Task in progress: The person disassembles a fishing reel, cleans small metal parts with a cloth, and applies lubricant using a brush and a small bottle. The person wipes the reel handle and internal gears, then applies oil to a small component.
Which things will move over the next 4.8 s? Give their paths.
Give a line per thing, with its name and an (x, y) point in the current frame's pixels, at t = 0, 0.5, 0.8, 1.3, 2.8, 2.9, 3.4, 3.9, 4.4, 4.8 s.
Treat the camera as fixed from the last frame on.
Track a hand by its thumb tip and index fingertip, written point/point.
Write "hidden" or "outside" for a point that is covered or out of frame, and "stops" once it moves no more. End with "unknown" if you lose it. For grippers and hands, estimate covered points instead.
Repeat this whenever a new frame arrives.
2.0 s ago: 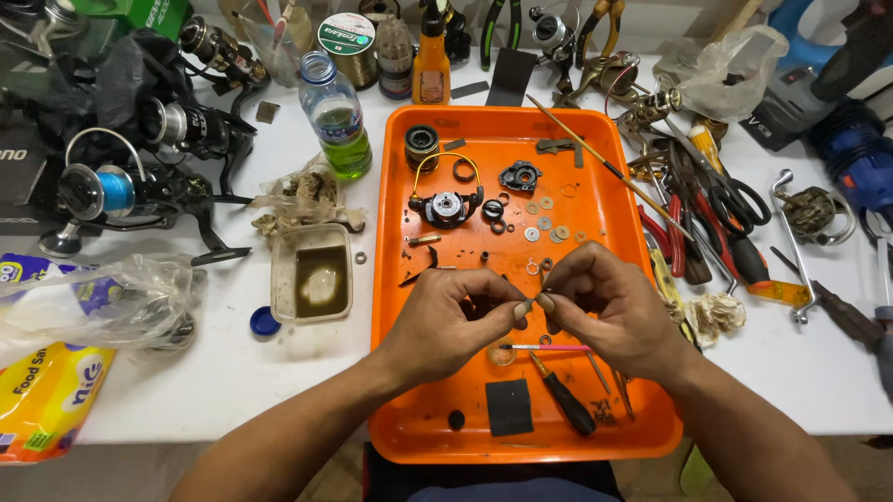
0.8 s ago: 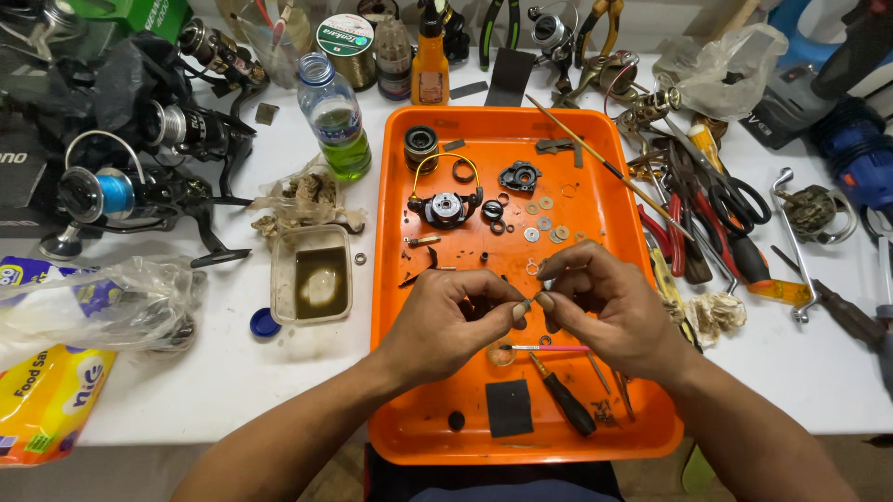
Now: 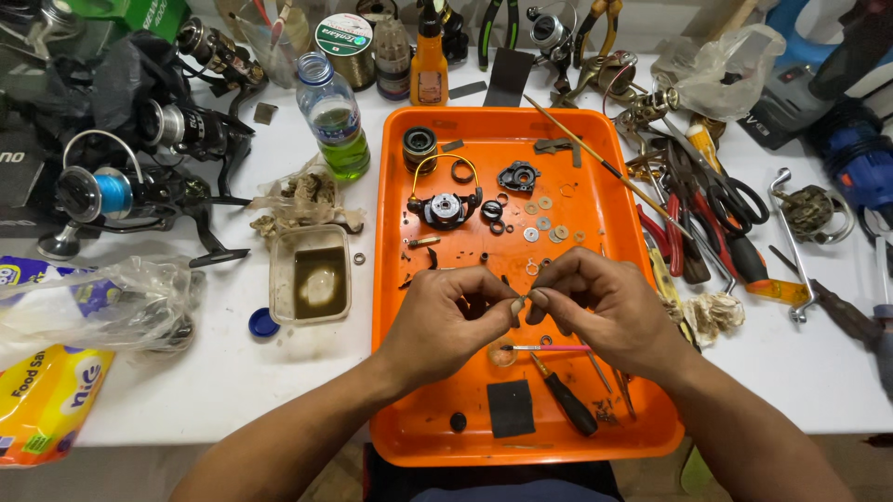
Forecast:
left hand: (511, 309)/(517, 309) (509, 310)/(516, 311) (510, 311)/(517, 313) (508, 312)/(517, 315) (520, 323)/(527, 324) (518, 319)/(525, 318) (519, 323)/(526, 322) (519, 322)/(525, 319) stops
right hand: (534, 297)/(529, 287) (535, 299)/(535, 290) (538, 298)/(538, 291) stops

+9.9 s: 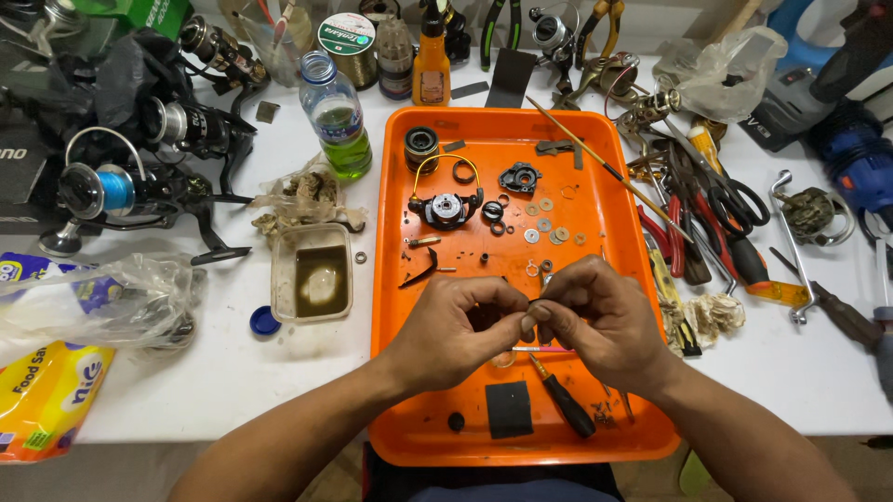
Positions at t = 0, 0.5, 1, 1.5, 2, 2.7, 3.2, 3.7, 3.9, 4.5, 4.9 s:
small thin metal pin: (531, 302) (530, 303) (532, 307) (531, 309) (532, 311) (532, 311) (525, 296) (491, 274) (515, 302) (497, 273) (452, 238)
small gray sandpaper scrap: hidden hidden hidden hidden hidden (538, 299) (538, 313) (538, 325) stops
left hand: (523, 322)/(530, 321) (529, 313)/(538, 313) (524, 316)/(535, 314) (523, 316)/(531, 314) (522, 317)/(531, 316) (524, 322)/(526, 321) (513, 303)/(519, 303) (476, 275)/(484, 275) (498, 304)/(503, 303) (484, 279)/(490, 276) (442, 247)/(444, 247)
right hand: (542, 304)/(544, 294) (542, 302)/(544, 292) (544, 309)/(543, 297) (544, 307)/(545, 292) (545, 305)/(546, 296) (543, 307)/(535, 295) (556, 278)/(550, 281) (544, 297)/(538, 286) (534, 308)/(523, 289) (552, 281)/(554, 303) (647, 222)/(646, 215)

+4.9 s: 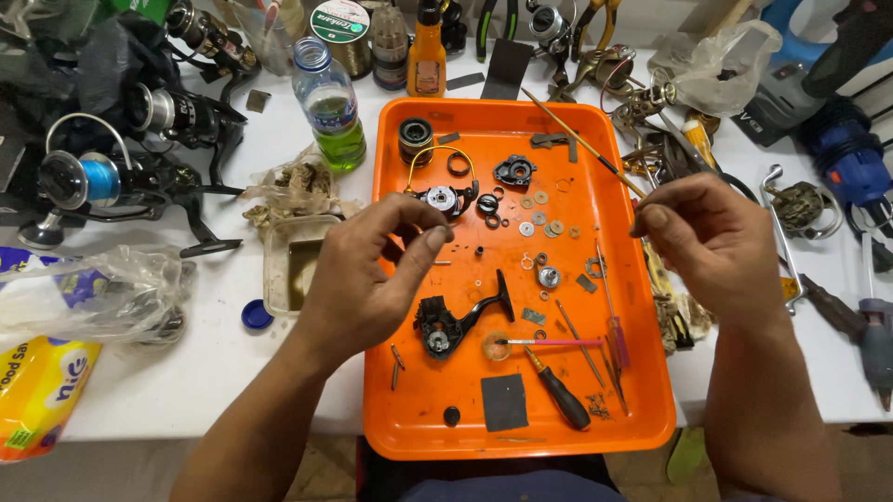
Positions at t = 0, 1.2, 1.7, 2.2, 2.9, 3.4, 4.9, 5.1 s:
small thin metal pin: (452, 227) (490, 261) hidden hidden hidden hidden hidden hidden
crumpled stained white cloth: (694, 312) (712, 313) (563, 295) (529, 303) (520, 299) (518, 308) (525, 316) (523, 316)
left hand: (442, 236)/(444, 236) (480, 269)/(478, 268) (532, 307)/(533, 308) (511, 293)/(511, 286) (511, 289)/(510, 287) (510, 293)/(511, 297) (518, 301)/(522, 303) (520, 299)/(524, 306)
right hand: (647, 212)/(644, 206) (722, 319)/(714, 321) (565, 292)/(552, 283) (534, 286)/(528, 284) (527, 287)/(519, 285) (528, 288)/(519, 292) (525, 297)/(522, 295) (534, 296)/(526, 293)

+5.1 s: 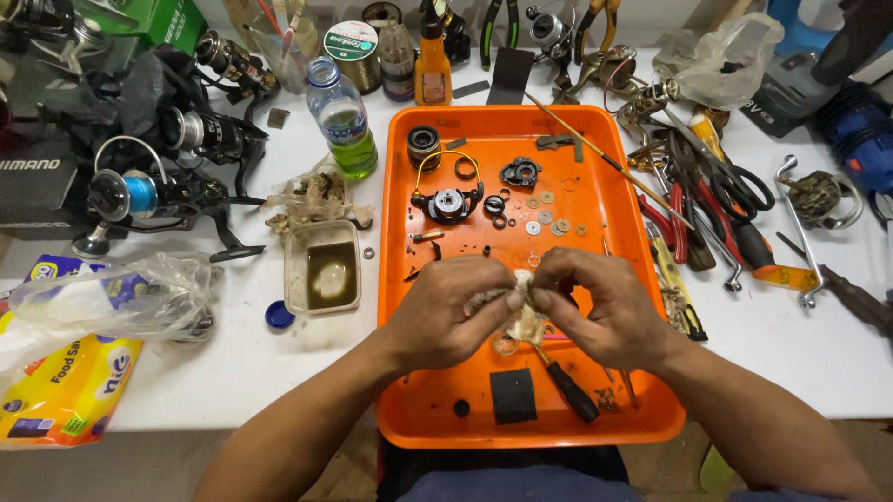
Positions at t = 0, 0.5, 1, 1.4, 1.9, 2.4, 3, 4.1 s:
crumpled stained white cloth: (519, 305) (516, 302) (516, 288) (518, 296) (514, 333) (553, 384) (455, 244) (485, 286)
left hand: (520, 293)/(526, 300) (516, 294)/(512, 300) (519, 297)/(511, 283) (516, 304)/(515, 305) (518, 336)/(503, 331) (536, 376)/(539, 376) (458, 245)/(443, 258) (503, 300)/(512, 262)
right hand: (536, 291)/(529, 289) (532, 297)/(528, 287) (543, 282)/(537, 282) (530, 294)/(529, 296) (631, 211)/(621, 218) (537, 246)/(526, 251) (541, 265)/(544, 263) (542, 274)/(542, 277)

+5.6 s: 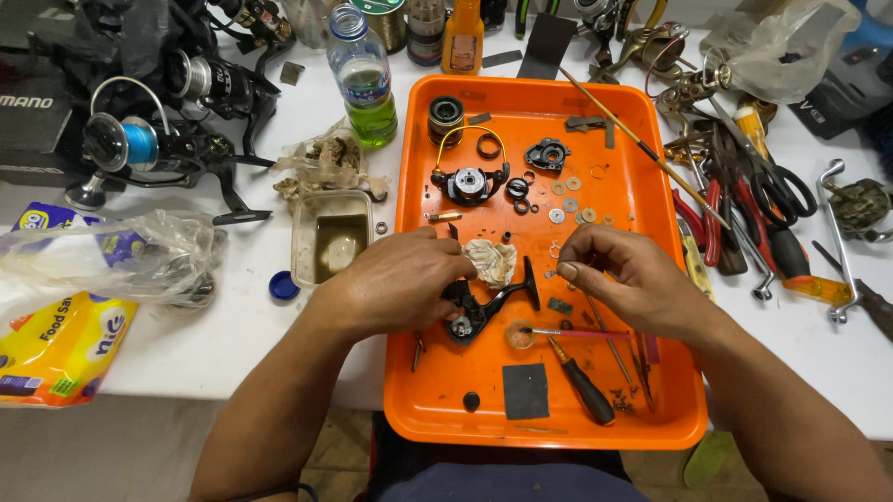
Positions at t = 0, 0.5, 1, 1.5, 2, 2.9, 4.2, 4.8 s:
small thin metal pin: hidden hidden (574, 246) (572, 253) (572, 250) hidden (532, 266) (537, 272)
black open reel body: (476, 314) (477, 315) (512, 286) (537, 237) (537, 244) (526, 266) (497, 256) (500, 254)
small pink-handled brush: (576, 332) (576, 332) (576, 332) (576, 332) (576, 332) (576, 332) (568, 338) (584, 282)
left hand: (451, 313)/(463, 284) (469, 311)/(471, 286) (491, 296)/(483, 265) (536, 264)/(535, 232) (533, 276)/(534, 240) (553, 289)/(550, 283) (521, 267)/(523, 267) (523, 268)/(526, 281)
right hand: (565, 267)/(565, 273) (566, 264)/(564, 268) (590, 246)/(586, 249) (591, 251)/(585, 257) (588, 247)/(584, 253) (576, 273)/(585, 265) (577, 344)/(569, 337) (592, 296)/(589, 286)

